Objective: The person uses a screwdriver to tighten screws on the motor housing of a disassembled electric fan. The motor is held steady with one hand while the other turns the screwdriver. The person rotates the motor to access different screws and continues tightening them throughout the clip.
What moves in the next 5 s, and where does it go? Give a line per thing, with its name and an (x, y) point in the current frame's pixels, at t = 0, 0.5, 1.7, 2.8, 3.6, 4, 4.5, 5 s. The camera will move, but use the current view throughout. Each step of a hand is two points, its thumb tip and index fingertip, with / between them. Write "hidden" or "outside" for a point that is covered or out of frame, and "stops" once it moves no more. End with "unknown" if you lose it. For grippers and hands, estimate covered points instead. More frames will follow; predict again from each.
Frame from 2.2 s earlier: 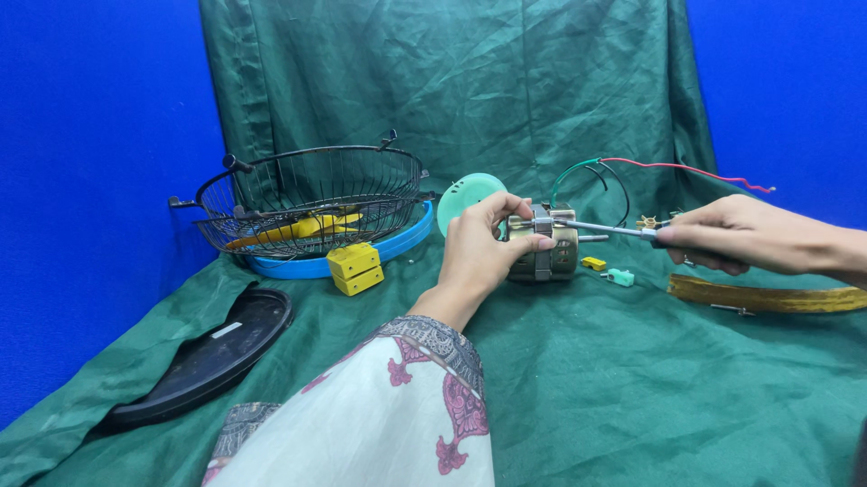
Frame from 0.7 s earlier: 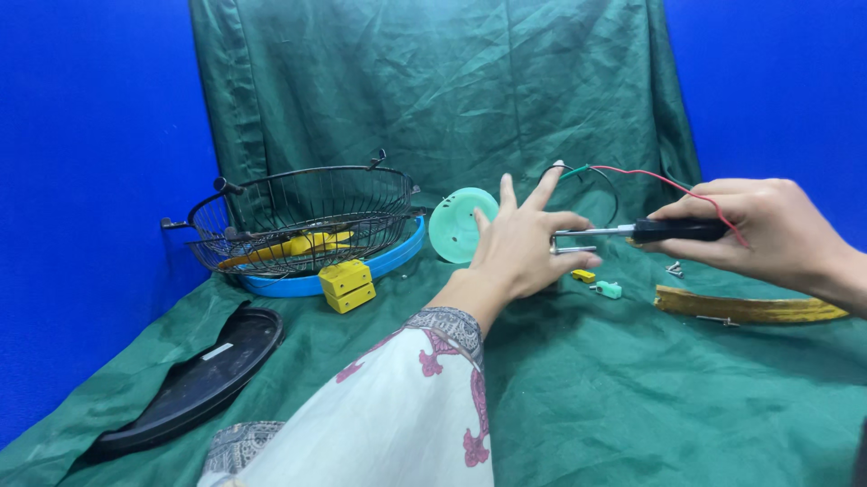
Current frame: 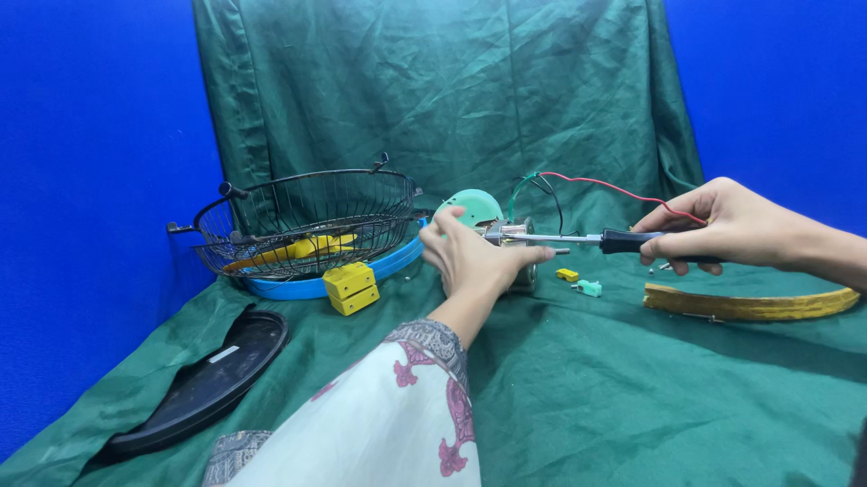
black-handled screwdriver: (618, 242) (595, 223) (576, 233) (570, 241) stops
metal fan motor with wires: (504, 252) (475, 233) (465, 259) stops
left hand: (544, 244)/(453, 207) (508, 236)/(454, 222) (437, 232)/(449, 226) (435, 231)/(453, 226) (435, 231)/(454, 239) (434, 231)/(454, 232) stops
right hand: (648, 248)/(636, 242) (621, 233)/(608, 227) (631, 212)/(601, 224) (634, 234)/(612, 231) (622, 251)/(605, 241) (630, 228)/(609, 226) (622, 210)/(592, 224) (617, 247)/(603, 218)

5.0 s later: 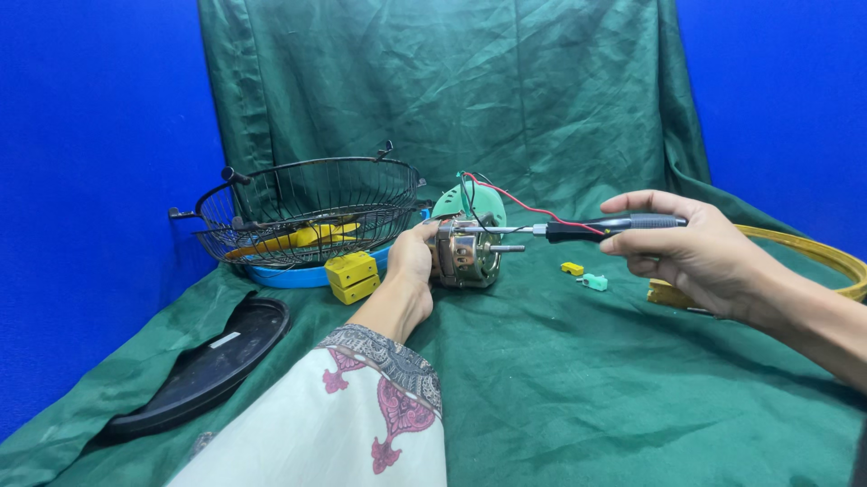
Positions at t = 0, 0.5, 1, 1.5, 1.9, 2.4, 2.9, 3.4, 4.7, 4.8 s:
black-handled screwdriver: (569, 231) (567, 233) (568, 232) (568, 227) (568, 225) (565, 224) (564, 223) (568, 231) (566, 214) (566, 209)
left hand: (435, 221)/(452, 222) (434, 221)/(451, 228) (434, 220)/(449, 225) (433, 219)/(430, 216) (433, 221)/(431, 228) (431, 226)/(432, 230) (428, 238)/(426, 231) (424, 230)/(431, 225) stops
right hand: (620, 240)/(607, 212) (616, 249)/(604, 217) (619, 242)/(603, 214) (629, 225)/(604, 217) (626, 201)/(605, 205) (617, 202)/(595, 221) (626, 204)/(604, 217) (633, 208)/(608, 228) (604, 219)/(609, 185) (604, 219)/(612, 180)

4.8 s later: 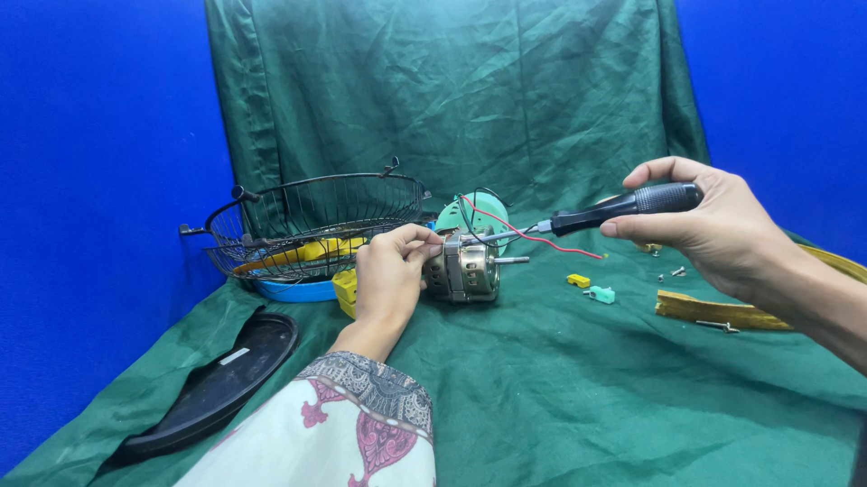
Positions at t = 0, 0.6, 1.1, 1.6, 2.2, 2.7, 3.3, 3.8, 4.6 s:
black-handled screwdriver: (574, 222) (576, 237) (572, 255) (570, 251) (568, 254) (565, 267) (566, 243) (570, 242) (580, 239)
right hand: (613, 232)/(620, 194) (636, 233)/(627, 219) (637, 228)/(612, 231) (620, 281)/(624, 231) (632, 249)/(618, 246) (622, 268)/(592, 270) (627, 216)/(587, 227) (614, 270)/(599, 231) (645, 215)/(627, 219)

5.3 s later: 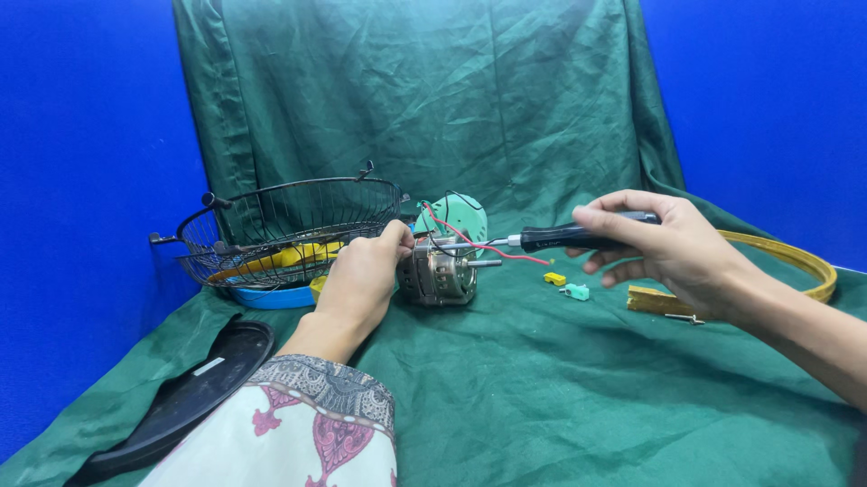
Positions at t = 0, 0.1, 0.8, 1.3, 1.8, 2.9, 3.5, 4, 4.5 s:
right hand: (597, 223)/(585, 227) (587, 200)/(573, 221) (594, 211)/(579, 221) (622, 194)/(598, 221) (621, 218)/(607, 234) (612, 222)/(593, 229) (605, 257)/(596, 225) (622, 205)/(612, 198) (611, 216)/(590, 228)

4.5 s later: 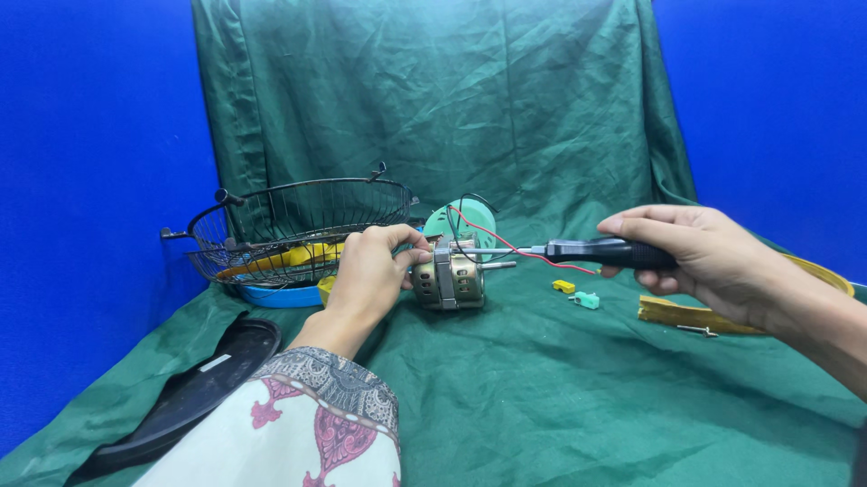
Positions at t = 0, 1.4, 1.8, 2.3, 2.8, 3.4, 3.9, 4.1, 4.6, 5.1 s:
black-handled screwdriver: (565, 250) (565, 256) (567, 257) (565, 256) (562, 261) (559, 258) (561, 226) (560, 242) stops
right hand: (624, 224)/(602, 236) (632, 235)/(615, 223) (623, 286)/(611, 230) (622, 259)/(619, 234) (620, 247)/(609, 236) (627, 241)/(606, 248) (647, 159)/(602, 220) (630, 216)/(601, 230) (623, 225)/(599, 227) (624, 229)/(602, 227)

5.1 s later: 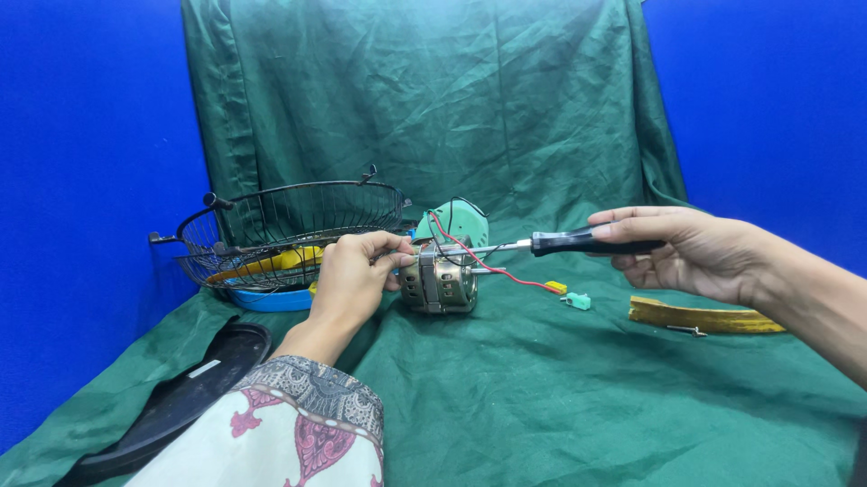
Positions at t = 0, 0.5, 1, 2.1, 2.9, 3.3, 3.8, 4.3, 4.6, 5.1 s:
black-handled screwdriver: (551, 242) (548, 251) (546, 242) (574, 241) (566, 253) (569, 251) (602, 234) (604, 213) (610, 234) (514, 250)
metal fan motor with wires: (436, 277) (435, 277) (436, 277) (454, 276) (447, 275) (449, 276) (460, 285) stops
left hand: (407, 257)/(411, 249) (403, 252)/(408, 244) (403, 253)/(408, 245) (435, 247)/(432, 243) (423, 255)/(419, 250) (421, 253)/(418, 250) (478, 260)/(472, 253) (475, 268)/(473, 259) (471, 262)/(459, 253) (473, 256)/(461, 255)
right hand: (614, 230)/(593, 228) (610, 225)/(597, 246) (596, 251)/(583, 215) (619, 222)/(614, 232) (625, 255)/(608, 230) (625, 227)/(619, 234) (660, 219)/(665, 235) (659, 215)/(630, 241) (594, 266)/(582, 259) (494, 306)/(520, 278)

